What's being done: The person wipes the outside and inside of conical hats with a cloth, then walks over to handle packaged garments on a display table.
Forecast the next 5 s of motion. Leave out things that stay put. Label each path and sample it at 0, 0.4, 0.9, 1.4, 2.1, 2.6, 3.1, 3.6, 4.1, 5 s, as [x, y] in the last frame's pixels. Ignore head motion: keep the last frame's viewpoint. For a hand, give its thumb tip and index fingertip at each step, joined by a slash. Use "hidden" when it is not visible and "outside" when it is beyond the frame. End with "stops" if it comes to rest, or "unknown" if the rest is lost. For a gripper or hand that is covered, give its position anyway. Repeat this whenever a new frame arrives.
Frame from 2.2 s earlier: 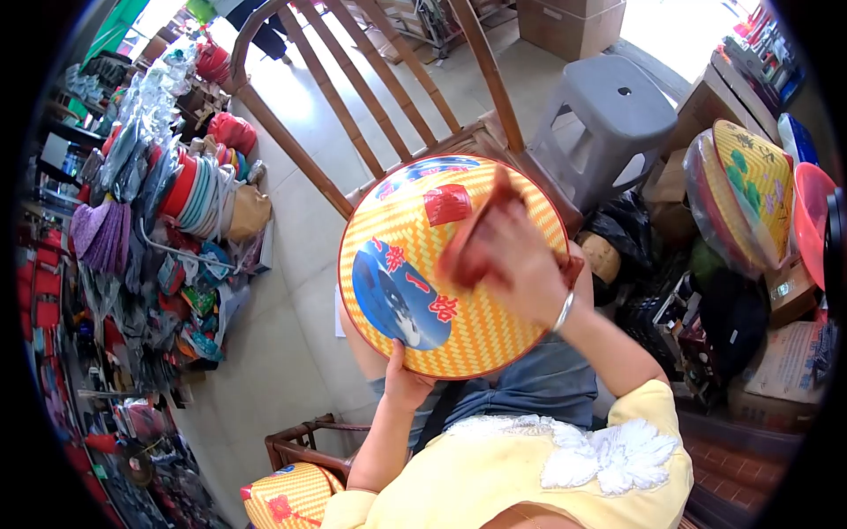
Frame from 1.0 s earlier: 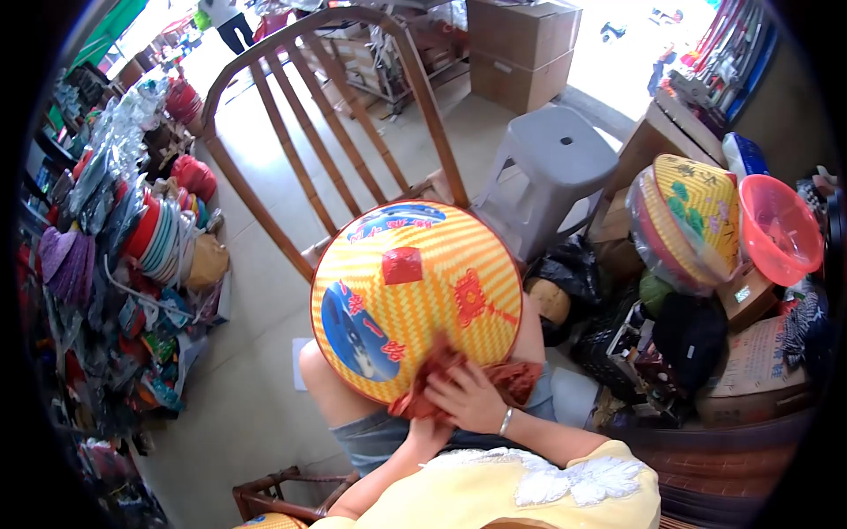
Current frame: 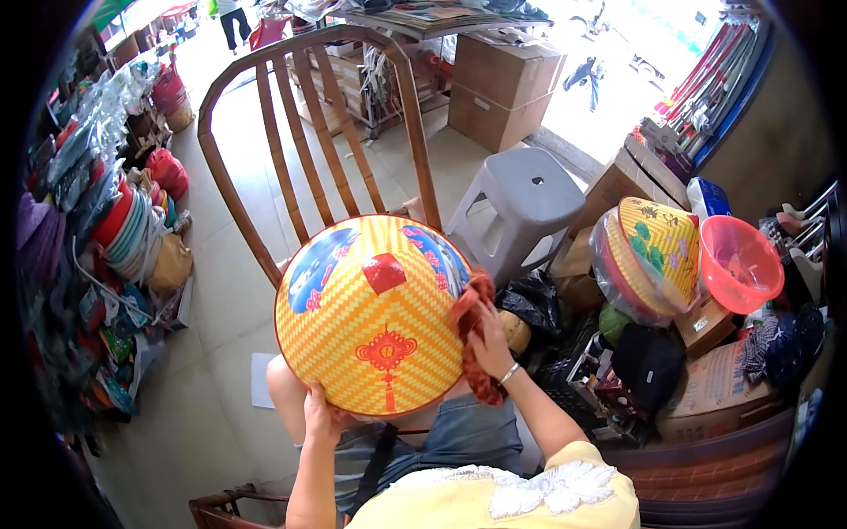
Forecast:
yellow woven conical hat: [377, 312] [384, 312] [378, 335] [384, 325] [383, 342] [383, 337] [387, 323] [380, 326] stops
rust-red cloth: [474, 331] [381, 375] [402, 331] [465, 292] [468, 335] [458, 384] [371, 420] [425, 381] [464, 349] [409, 331]
left hand: [315, 386]/[331, 377] [364, 403]/[366, 391] [333, 411]/[345, 398] [344, 403]/[356, 395] [328, 416]/[353, 397] [331, 417]/[365, 396] [342, 418]/[371, 396] [336, 411]/[372, 388] [338, 410]/[371, 391] [349, 404]/[364, 390]
right hand: [463, 343]/[465, 313] [401, 397]/[382, 379] [403, 363]/[395, 327] [455, 288]/[454, 264] [468, 302]/[468, 280] [470, 369]/[471, 344] [403, 425]/[386, 407] [412, 418]/[425, 375] [468, 372]/[472, 345] [395, 343]/[407, 302]

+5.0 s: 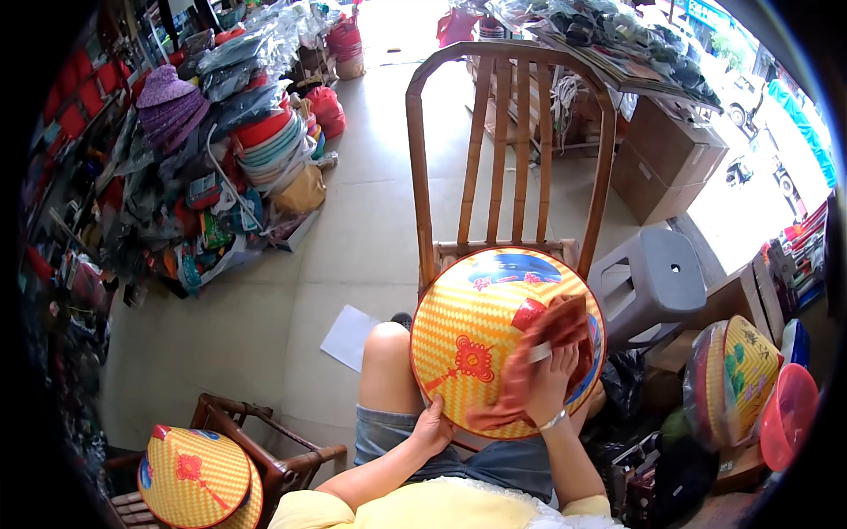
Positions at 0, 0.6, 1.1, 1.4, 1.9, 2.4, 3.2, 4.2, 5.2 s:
yellow woven conical hat: [503, 340] [495, 348] [512, 364] [525, 379] [526, 429] [526, 409] [519, 400] [508, 367] [508, 376]
rust-red cloth: [540, 357] [544, 351] [504, 352] [492, 367] [514, 375] [560, 365] [571, 385] [571, 379] [591, 396]
left hand: [437, 395]/[455, 389] [423, 374]/[433, 369] [446, 407]/[445, 390] [454, 414]/[454, 399] [454, 386]/[462, 382] [441, 390]/[452, 390] [429, 394]/[439, 397] [419, 378]/[433, 377] [410, 374]/[427, 373]
right hand: [522, 362]/[551, 330] [569, 311]/[567, 296] [447, 375]/[441, 361] [452, 340]/[454, 317] [488, 367]/[496, 334] [551, 341]/[554, 318] [572, 352]/[568, 338] [589, 344]/[589, 325] [597, 339]/[598, 329]

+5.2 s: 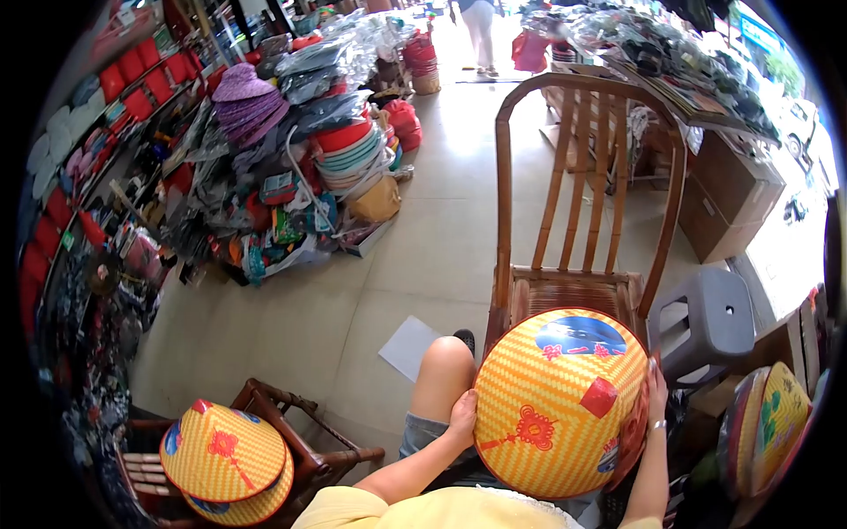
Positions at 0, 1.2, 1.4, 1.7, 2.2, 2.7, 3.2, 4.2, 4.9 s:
yellow woven conical hat: [561, 402] [191, 440] [181, 435] [192, 433] [201, 443] [207, 438] stops
rust-red cloth: [635, 430] [645, 376] [650, 368] [644, 355] [589, 334] [576, 341] [592, 339] [643, 318] [643, 318]
slat-back bamboo chair: [577, 267] [577, 267] [577, 267] [577, 267] [577, 267] [577, 267] [581, 265] [615, 227] [573, 127]
left hand: [472, 389]/[488, 389] [171, 493]/[181, 492] [157, 478]/[167, 485] [167, 487]/[177, 487] [170, 493]/[175, 498] [163, 430]/[147, 428] [522, 366]/[494, 333] [483, 360]/[488, 344] [366, 253]/[367, 266]
right hand: [650, 374]/[652, 364] [651, 353]/[652, 337] [654, 346]/[656, 332] [638, 337]/[639, 323] [596, 314]/[604, 292] [549, 391]/[558, 355] [566, 382]/[568, 347] [613, 323]/[615, 303] [500, 157]/[507, 176]

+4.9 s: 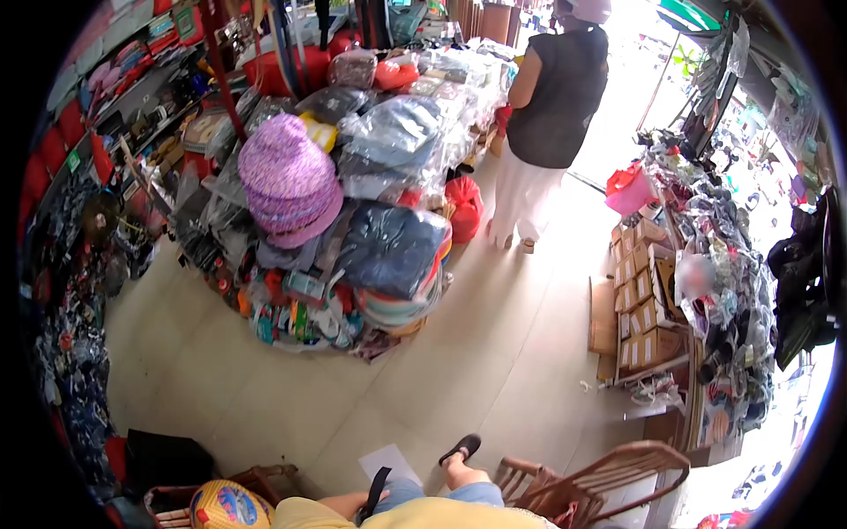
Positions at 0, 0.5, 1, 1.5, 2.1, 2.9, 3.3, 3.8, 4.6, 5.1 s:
small white box: hidden hidden [487, 51] [487, 51] [487, 51] [483, 50] [460, 54] stops
bag of pink underwear: hidden hidden [498, 52] [498, 52] [498, 52] [498, 52] [498, 52] [493, 49] [483, 56] [480, 52]
bag of grey and black underwear: hidden hidden hidden hidden hidden hidden hidden [512, 46] [498, 50] [491, 35]
left hand: [394, 486]/[390, 481] [439, 358]/[440, 359] [574, 187]/[574, 192] [605, 167]/[604, 168] [520, 73]/[516, 71] [488, 55]/[477, 45] [470, 57]/[458, 48] [494, 48]/[489, 54] [484, 44]/[476, 39] [497, 27]/[488, 23]
right hand: [527, 479]/[524, 480] [557, 283]/[548, 290] [575, 146]/[564, 141] [585, 107]/[581, 104] [550, 115]/[548, 115] [526, 84]/[524, 83] [525, 57]/[526, 55] [509, 46]/[506, 46] [507, 53]/[504, 54] [501, 36]/[494, 37]

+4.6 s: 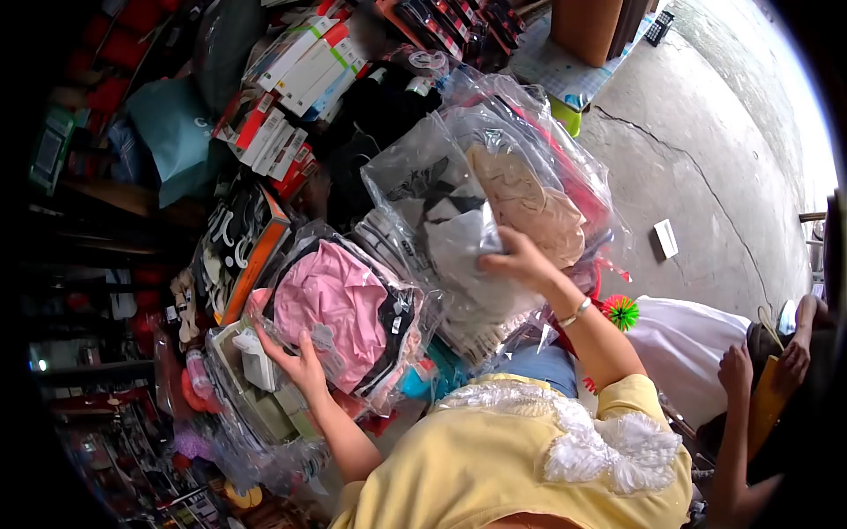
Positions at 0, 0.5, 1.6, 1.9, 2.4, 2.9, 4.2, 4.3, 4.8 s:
bag of pink underwear: [341, 311] [345, 269] [345, 269] [345, 269] [345, 269] [345, 269] hidden hidden hidden
bag of grey and black underwear: [447, 227] [295, 326] [314, 318] stops
clear plastic garment bag: [523, 179] [523, 179] [479, 215] [491, 240] [473, 269] [480, 239] [460, 229] [472, 235] [440, 246]
stack of pastel underwear: [516, 179] [516, 179] [448, 229] [469, 242] [454, 258] [471, 228] [603, 326] [659, 356] [552, 174]
beige underwear: [529, 205] [529, 205] [455, 269] [466, 244] [457, 251] [481, 227] [622, 322] [677, 351] [597, 133]
left hand: [300, 333]/[263, 323] [274, 352]/[226, 319] [422, 301]/[439, 279] [423, 285]/[445, 275] [405, 279]/[425, 272] [434, 272]/[446, 265] [362, 186]/[365, 191] stops
right hand: [480, 265]/[481, 239] [340, 342]/[324, 312] [541, 168]/[486, 137] [567, 252]/[557, 234] [577, 321]/[558, 301] [602, 274]/[593, 275] [660, 338]/[656, 302] [707, 372]/[710, 325] [635, 214]/[612, 192]

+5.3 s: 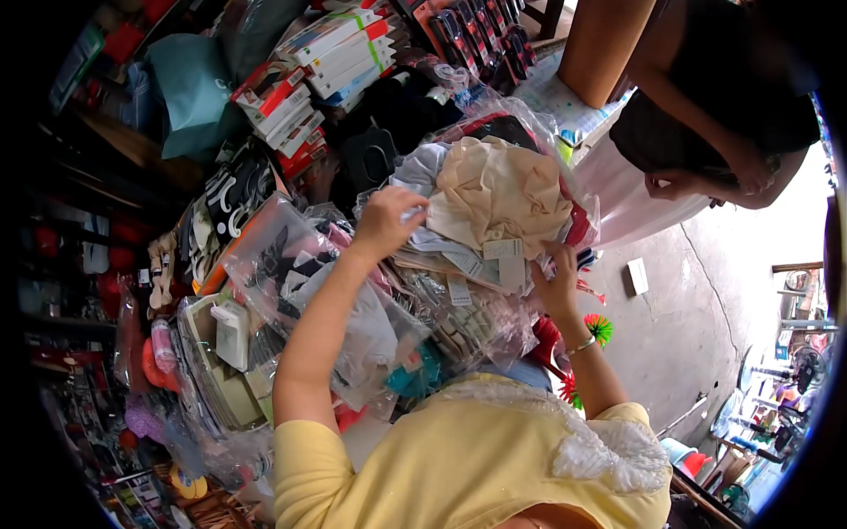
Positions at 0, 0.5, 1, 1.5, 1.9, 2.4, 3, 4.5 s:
beige underwear: [498, 194] [506, 194] [498, 170] [506, 192] [509, 183] [588, 158] [626, 175] [697, 170]
lavender-grey underwear: [421, 185] [421, 185] [421, 185] [421, 185] [421, 185] [421, 185] [421, 185] [479, 210]
left hand: [421, 216]/[420, 202] [450, 197]/[448, 190] [473, 77]/[476, 66] [555, 97]/[551, 81] [472, 86]/[474, 72] [439, 69]/[438, 59] [554, 87]/[548, 78] [413, 236]/[414, 228]
right hand: [533, 266]/[543, 246] [514, 259]/[536, 220] [577, 188]/[576, 174] [542, 172]/[564, 127] [610, 175]/[653, 158] [718, 193]/[719, 165] [746, 230]/[743, 205] [533, 267]/[535, 256]

